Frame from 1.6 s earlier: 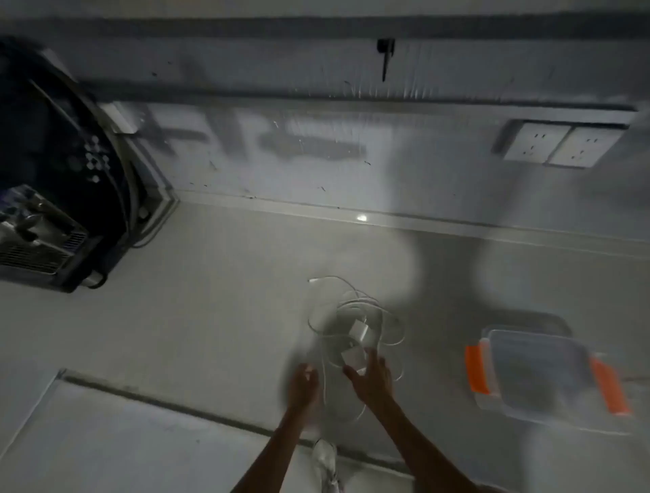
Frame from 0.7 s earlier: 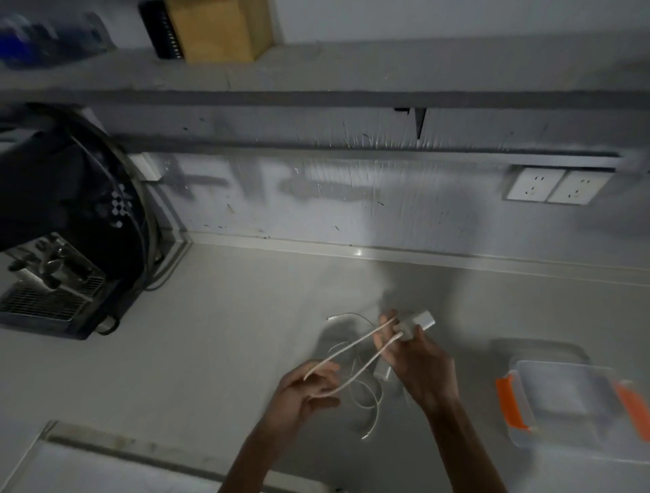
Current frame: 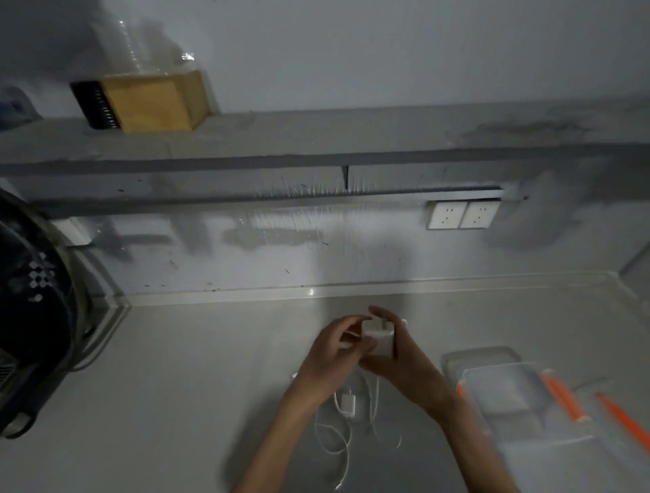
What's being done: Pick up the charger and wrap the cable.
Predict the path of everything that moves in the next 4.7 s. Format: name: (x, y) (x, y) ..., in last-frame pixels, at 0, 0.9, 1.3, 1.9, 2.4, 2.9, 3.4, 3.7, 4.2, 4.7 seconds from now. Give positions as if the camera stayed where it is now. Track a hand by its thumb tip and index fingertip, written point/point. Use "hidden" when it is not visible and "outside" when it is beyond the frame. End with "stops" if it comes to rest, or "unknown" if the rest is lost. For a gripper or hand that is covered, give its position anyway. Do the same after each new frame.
large white charger with cable: (377, 338) (486, 247) (462, 202) (591, 272) (496, 188) (512, 267) (541, 259) (637, 290) (534, 241) (566, 298)
left hand: (370, 335)/(370, 318) (481, 240)/(475, 227) (465, 208)/(477, 180) (576, 287)/(581, 245) (520, 182)/(497, 166) (468, 260)/(456, 259) (491, 247)/(471, 258) (635, 294)/(627, 264) (540, 235)/(549, 219) (527, 293)/(560, 275)
right hand: (364, 364)/(372, 313) (501, 294)/(464, 289) (510, 369)/(498, 364) outside/(642, 76) (523, 287)/(492, 299) outside/(627, 308) outside outside (523, 275)/(534, 302) (638, 273)/(620, 274)

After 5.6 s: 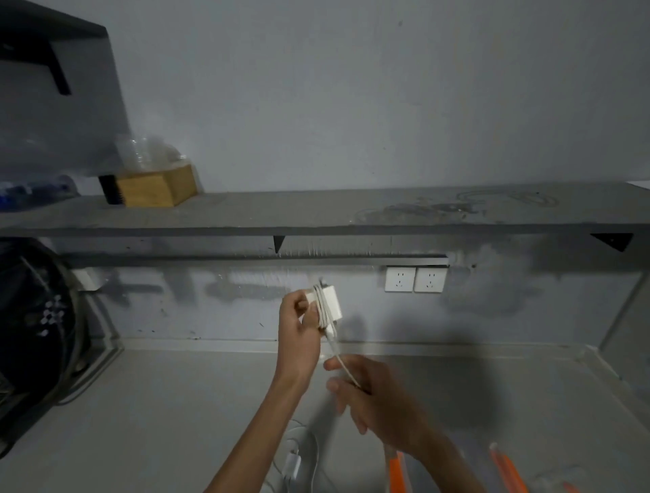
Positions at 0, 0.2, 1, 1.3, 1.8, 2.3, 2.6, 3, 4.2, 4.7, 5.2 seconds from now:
large white charger with cable: (325, 305) (321, 334) (283, 315) (253, 325) (259, 385) (261, 351) (250, 333) (285, 370) (483, 400) (559, 416) (466, 378)
left hand: (313, 306)/(315, 295) (312, 329)/(320, 318) (273, 327)/(281, 312) (237, 331)/(244, 316) (246, 375)/(271, 364) (238, 353)/(258, 331) (236, 336)/(239, 314) (261, 379)/(273, 359) (492, 380)/(485, 372) (577, 391)/(562, 415) (438, 347)/(493, 367)
right hand: (331, 379)/(324, 371) (346, 357)/(344, 362) (296, 341)/(283, 355) (281, 386)/(268, 396) (279, 328)/(286, 329) (283, 342)/(261, 351) (265, 364)/(252, 353) (296, 367)/(280, 354) (497, 404)/(489, 394) (595, 380)/(563, 373) (498, 340)/(483, 317)

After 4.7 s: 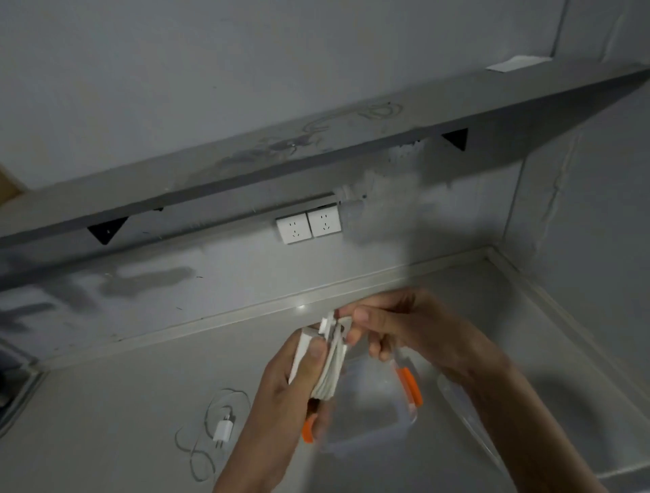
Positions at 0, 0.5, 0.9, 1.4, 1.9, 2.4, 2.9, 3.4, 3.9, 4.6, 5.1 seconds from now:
large white charger with cable: (319, 361) (227, 349) (174, 362) (180, 345) (208, 357) (173, 346) (160, 352) (129, 373) (153, 375) (85, 358) (65, 362)
left hand: (321, 335)/(340, 353) (207, 320)/(254, 329) (172, 337)/(206, 358) unknown
right hand: (355, 314)/(336, 312) (262, 298)/(238, 278) (203, 326)/(183, 317) (230, 307)/(203, 298) (222, 307)/(200, 296) (224, 324)/(196, 316) (173, 330)/(170, 314) (142, 324)/(128, 323) (172, 324)/(152, 308) (162, 316)/(170, 289) (135, 351)/(99, 342)

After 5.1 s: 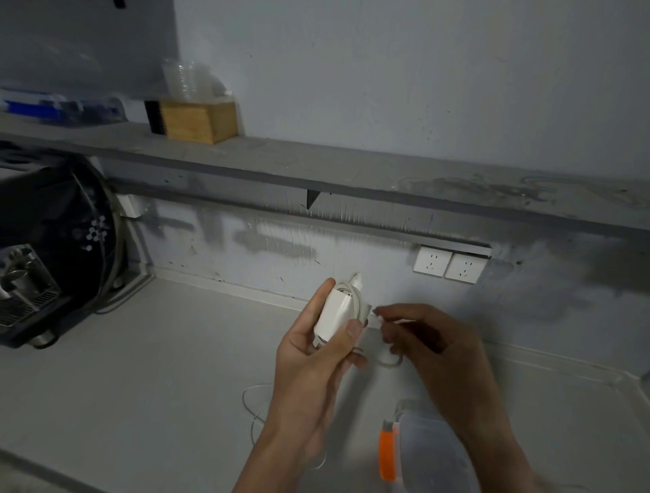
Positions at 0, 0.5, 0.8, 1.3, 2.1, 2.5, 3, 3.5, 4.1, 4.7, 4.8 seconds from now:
large white charger with cable: (338, 314) (347, 324) (351, 329) (330, 334) (287, 341) (285, 350) (259, 350) (245, 354) (265, 352) (291, 341) (295, 338)
left hand: (364, 335)/(341, 281) (370, 341)/(345, 286) (376, 345)/(353, 293) (343, 334)/(326, 300) (293, 344)/(298, 316) (293, 356)/(298, 323) (236, 343)/(267, 332) (232, 339)/(256, 345) (257, 336)/(282, 354) (275, 333)/(301, 343) (280, 332)/(305, 339)
right hand: (386, 332)/(380, 313) (371, 342)/(374, 333) (368, 351)/(379, 332) (347, 360)/(373, 312) (300, 330)/(292, 320) (310, 279)/(302, 279) (295, 309)/(285, 310) (287, 334)/(279, 331) (292, 335)/(284, 322) (311, 323)/(305, 310) (318, 320)/(310, 305)

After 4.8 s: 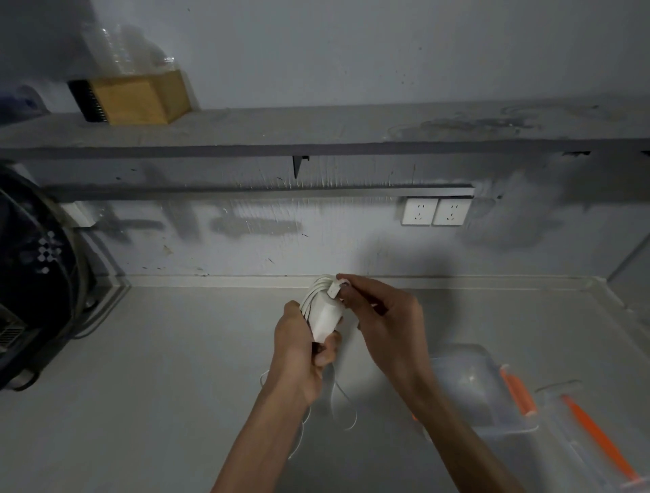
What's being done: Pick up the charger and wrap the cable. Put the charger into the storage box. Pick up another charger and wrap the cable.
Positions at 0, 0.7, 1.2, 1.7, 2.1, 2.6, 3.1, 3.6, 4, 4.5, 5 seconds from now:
large white charger with cable: (323, 312) (355, 330) (405, 340) (475, 357) (450, 384) (429, 395) stops
small white charger with cable: (311, 386) (311, 386) (311, 386) (311, 386) (311, 386) (311, 386) (311, 385) (312, 365) (313, 326) (382, 261) (378, 260)
left hand: (302, 310)/(331, 311) (338, 320)/(364, 331) (397, 318)/(414, 326) (477, 360)/(477, 335) (451, 387)/(430, 373) (412, 393)/(413, 388) (312, 383)/(297, 375) (303, 352)/(307, 366) (317, 325)/(317, 323) (392, 256)/(398, 263) (398, 255)/(401, 264)
right hand: (345, 289)/(335, 274) (384, 305)/(372, 294) (440, 328)/(432, 335) (496, 356)/(486, 346) (465, 387)/(459, 379) (435, 394)/(440, 394) (344, 360)/(335, 358) (321, 367)/(318, 343) (337, 298)/(328, 299) (389, 290)/(386, 309) (426, 367)/(411, 372)

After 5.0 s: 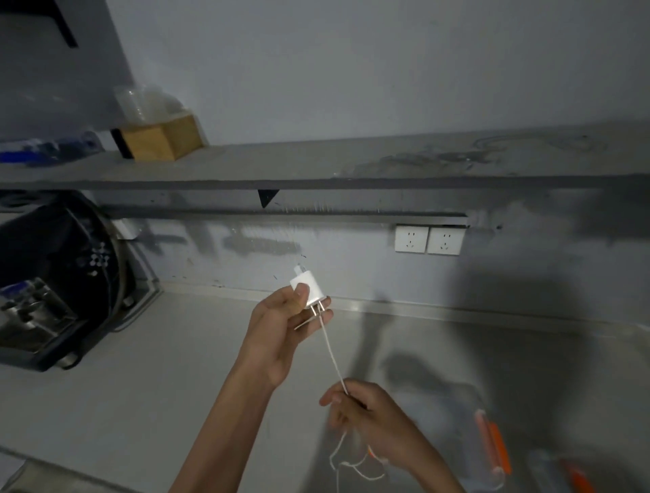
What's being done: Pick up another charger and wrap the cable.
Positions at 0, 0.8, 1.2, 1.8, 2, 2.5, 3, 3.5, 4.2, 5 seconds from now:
small white charger with cable: (308, 289) (305, 322) (291, 281) (298, 315) (299, 327) (283, 273) (289, 340) (277, 277) (271, 262) (311, 345)
left hand: (309, 287)/(317, 294) (299, 326)/(313, 305) (275, 284)/(286, 271) (297, 317)/(305, 303) (285, 327)/(304, 312) (275, 280)/(285, 274) (280, 341)/(296, 324) (249, 288)/(268, 270) (263, 272)/(269, 254) (283, 357)/(303, 334)
right hand: (340, 396)/(327, 399) (318, 258)/(320, 255) (296, 294)/(296, 320) (304, 299)/(309, 303) (310, 276)/(312, 279) (282, 335)/(273, 344) (307, 292)/(307, 293) (271, 342)/(261, 368) (264, 345)/(250, 356) (336, 294)/(336, 292)

